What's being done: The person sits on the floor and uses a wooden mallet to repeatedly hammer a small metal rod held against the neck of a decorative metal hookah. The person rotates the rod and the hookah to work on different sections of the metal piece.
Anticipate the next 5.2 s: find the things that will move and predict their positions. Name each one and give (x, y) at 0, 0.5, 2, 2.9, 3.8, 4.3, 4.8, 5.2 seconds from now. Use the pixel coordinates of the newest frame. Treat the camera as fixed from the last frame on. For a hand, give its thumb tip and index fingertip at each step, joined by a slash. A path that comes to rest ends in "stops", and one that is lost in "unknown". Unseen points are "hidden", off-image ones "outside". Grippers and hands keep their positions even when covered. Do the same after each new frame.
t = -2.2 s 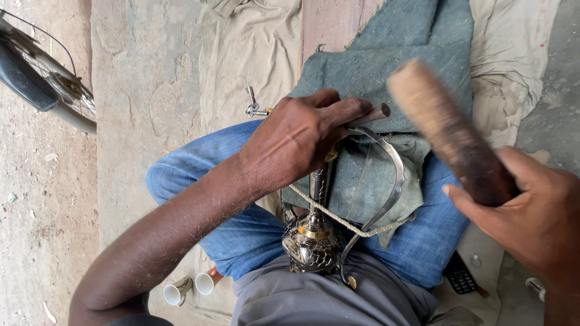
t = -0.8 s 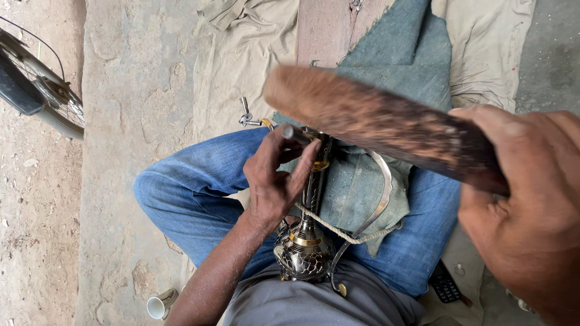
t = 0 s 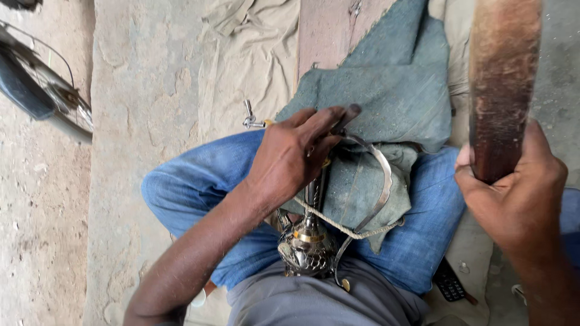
wooden mallet stick: (500, 95) (473, 109) (418, 111) (403, 82) (499, 99) (522, 142) (481, 138) (406, 150)
small metal rod (chisel): (344, 118) (357, 122) (328, 114) (309, 121) (357, 114) (324, 97) (308, 128) (298, 126)
left hand: (335, 142)/(346, 109) (340, 143)/(354, 113) (326, 135)/(326, 102) (325, 135)/(308, 113) (343, 135)/(356, 102) (331, 128)/(331, 95) (323, 141)/(308, 119) (319, 140)/(300, 117)
right hand: (459, 165)/(471, 133) (452, 180)/(463, 147) (466, 146)/(472, 112) (450, 135)/(455, 89) (457, 161)/(474, 126) (458, 183)/(480, 161) (449, 194)/(466, 173) (470, 168)/(468, 131)

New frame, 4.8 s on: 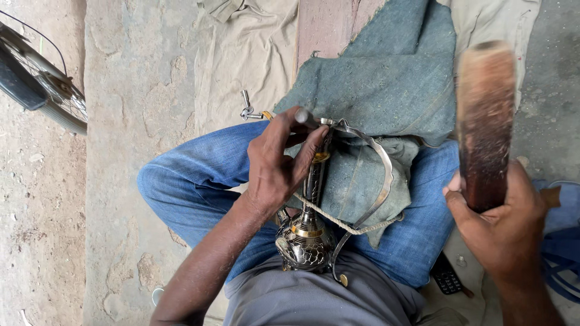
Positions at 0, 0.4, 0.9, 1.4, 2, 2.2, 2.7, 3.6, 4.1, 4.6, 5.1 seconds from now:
wooden mallet stick: (485, 131) (408, 144) (394, 117) (456, 92) (533, 151) (489, 119) (449, 135) (409, 161) (373, 153) (366, 151) (383, 164)
small metal rod (chisel): (306, 120) (296, 117) (318, 120) (350, 106) (359, 98) (364, 104) (364, 109) (287, 142) hidden hidden hidden
left hand: (322, 133)/(306, 110) (318, 133)/(298, 108) (327, 133)/(316, 121) (343, 125)/(350, 97) (350, 122)/(366, 87) (350, 124)/(373, 90) (346, 127)/(368, 97) (312, 140)/(290, 130) (316, 146)/(301, 139) (313, 144)/(301, 142) (323, 148)/(307, 127)
right hand: (450, 189)/(468, 167) (474, 163)/(474, 124) (451, 124)/(457, 97) (461, 149)/(478, 133) (466, 167)/(492, 143) (455, 181)/(466, 164) (462, 171)/(473, 149) (462, 171)/(471, 151) (466, 140)/(463, 113) (448, 133)/(462, 140) (467, 136)/(478, 160)

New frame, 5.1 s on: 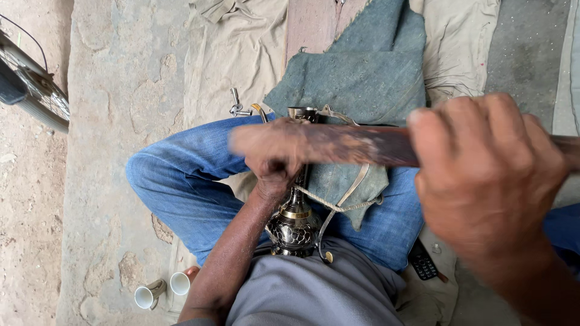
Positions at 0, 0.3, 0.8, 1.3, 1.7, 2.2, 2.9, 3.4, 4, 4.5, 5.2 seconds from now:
wooden mallet stick: (362, 145) (369, 150) (384, 162) (502, 102) (483, 124) (449, 102) (459, 214) (465, 227) (401, 215) (461, 196) (458, 104)
small metal rod (chisel): hidden hidden hidden (262, 134) (308, 89) (328, 94) (352, 135) (326, 62) (278, 147) (327, 103) (333, 105)
left hand: (309, 136)/(294, 117) (310, 143)/(305, 119) (308, 132)/(300, 129) (289, 115)/(276, 107) (311, 112)/(309, 73) (318, 114)/(333, 84) (336, 119)/(370, 125) (297, 76)/(321, 57) (287, 165)/(281, 152) (322, 122)/(328, 96) (322, 125)/(334, 98)
right hand: (432, 118)/(441, 138) (417, 121)/(421, 133) (417, 135)/(434, 134) (431, 144)/(450, 135) (433, 173)/(453, 145) (431, 158)/(474, 121) (387, 226)/(411, 216) (392, 224)/(407, 219) (384, 230)/(406, 202) (401, 221)/(427, 187) (428, 161)/(446, 121)

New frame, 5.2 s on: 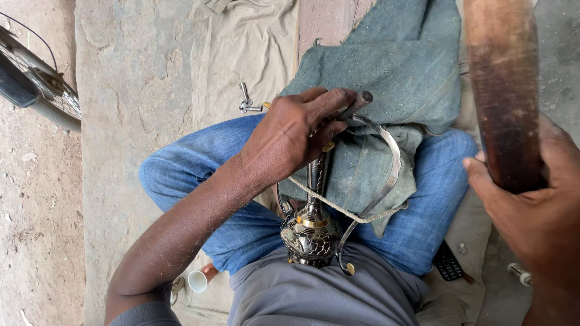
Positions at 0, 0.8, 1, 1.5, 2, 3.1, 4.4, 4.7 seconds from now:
wooden mallet stick: (506, 100) (405, 235) hidden hidden hidden hidden hidden hidden
small metal rod (chisel): (355, 105) (323, 229) (349, 236) (373, 73) hidden hidden hidden hidden
engraved metal hookah vessel: (314, 204) (314, 204) (314, 186) (308, 209) (344, 216) (310, 213) (325, 212) (324, 200)
thin white rope: (337, 207) (354, 211) (366, 209) (401, 95) (328, 89) (336, 94) (328, 153) (327, 138)
left hand: (342, 127)/(356, 97) (325, 221)/(336, 205) (358, 227)/(355, 205) (388, 71)/(379, 62) (286, 66)/(299, 54) (389, 250)/(373, 238) (275, 156)/(285, 130) (281, 162)/(283, 135)
right hand: (466, 165)/(489, 120) (401, 240)/(405, 229) (352, 233)/(354, 224) (348, 228)/(349, 224) (382, 222)/(373, 216) (343, 284)/(333, 232) (361, 222)/(352, 199) (375, 210)/(364, 192)

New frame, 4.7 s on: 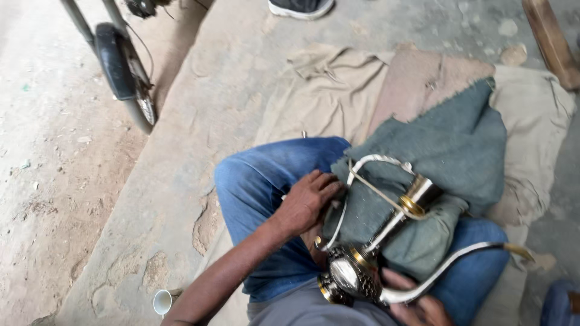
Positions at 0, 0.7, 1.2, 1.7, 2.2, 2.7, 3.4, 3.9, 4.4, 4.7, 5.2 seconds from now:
wooden mallet stick: hidden hidden hidden hidden (574, 310) outside outside outside outside outside (533, 200)
small metal rod (chisel): hidden (393, 156) (440, 168) (441, 159) (450, 165) (477, 207) (492, 227) (471, 201) (434, 179) (430, 182) (460, 190)
thin white rope: (381, 194) (366, 176) stops
left hand: (330, 205)/(340, 183) (394, 174)/(400, 161) (433, 190)/(441, 165) (436, 181)/(442, 161) (436, 187)/(449, 169) (441, 208)/(484, 199) (462, 201)/(497, 214) (449, 210)/(476, 188) (439, 202)/(440, 175) (437, 202)/(430, 172) (445, 208)/(455, 184)
right hand: (402, 276)/(393, 257) (411, 258)/(410, 243) unknown

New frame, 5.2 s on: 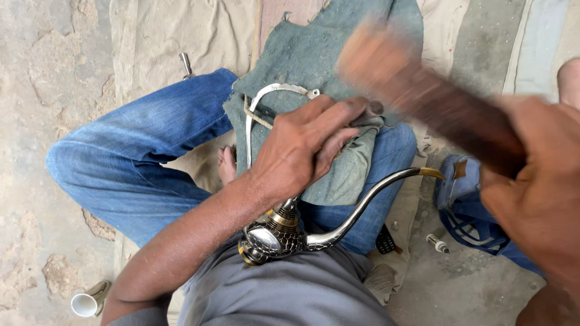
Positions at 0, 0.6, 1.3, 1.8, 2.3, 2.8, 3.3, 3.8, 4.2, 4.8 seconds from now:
wooden mallet stick: (444, 104) (511, 154) (519, 190) (522, 41) (432, 84) (547, 156) (546, 154) (567, 46) (467, 87) (510, 124)
small metal rod (chisel): (370, 110) (394, 124) (339, 79) (342, 86) (361, 102) (381, 108) (387, 124) (358, 93) (351, 94) (398, 97)
left hand: (356, 136)/(364, 104) (356, 124)/(395, 109) (346, 110)/(347, 73) (348, 114)/(338, 75) (356, 125)/(360, 85) (364, 129)/(388, 91) (363, 138)/(399, 109) (354, 122)/(360, 78) (350, 121)/(349, 78) (378, 123)/(408, 81)
right hand: (477, 148)/(492, 108) (455, 197)/(483, 182) (443, 204)/(476, 198) (512, 104)/(520, 43) (482, 114)/(489, 75) (465, 189)/(498, 174) (464, 189)/(489, 184) (512, 135)/(531, 139) (502, 140)/(521, 109) (450, 194)/(481, 162)

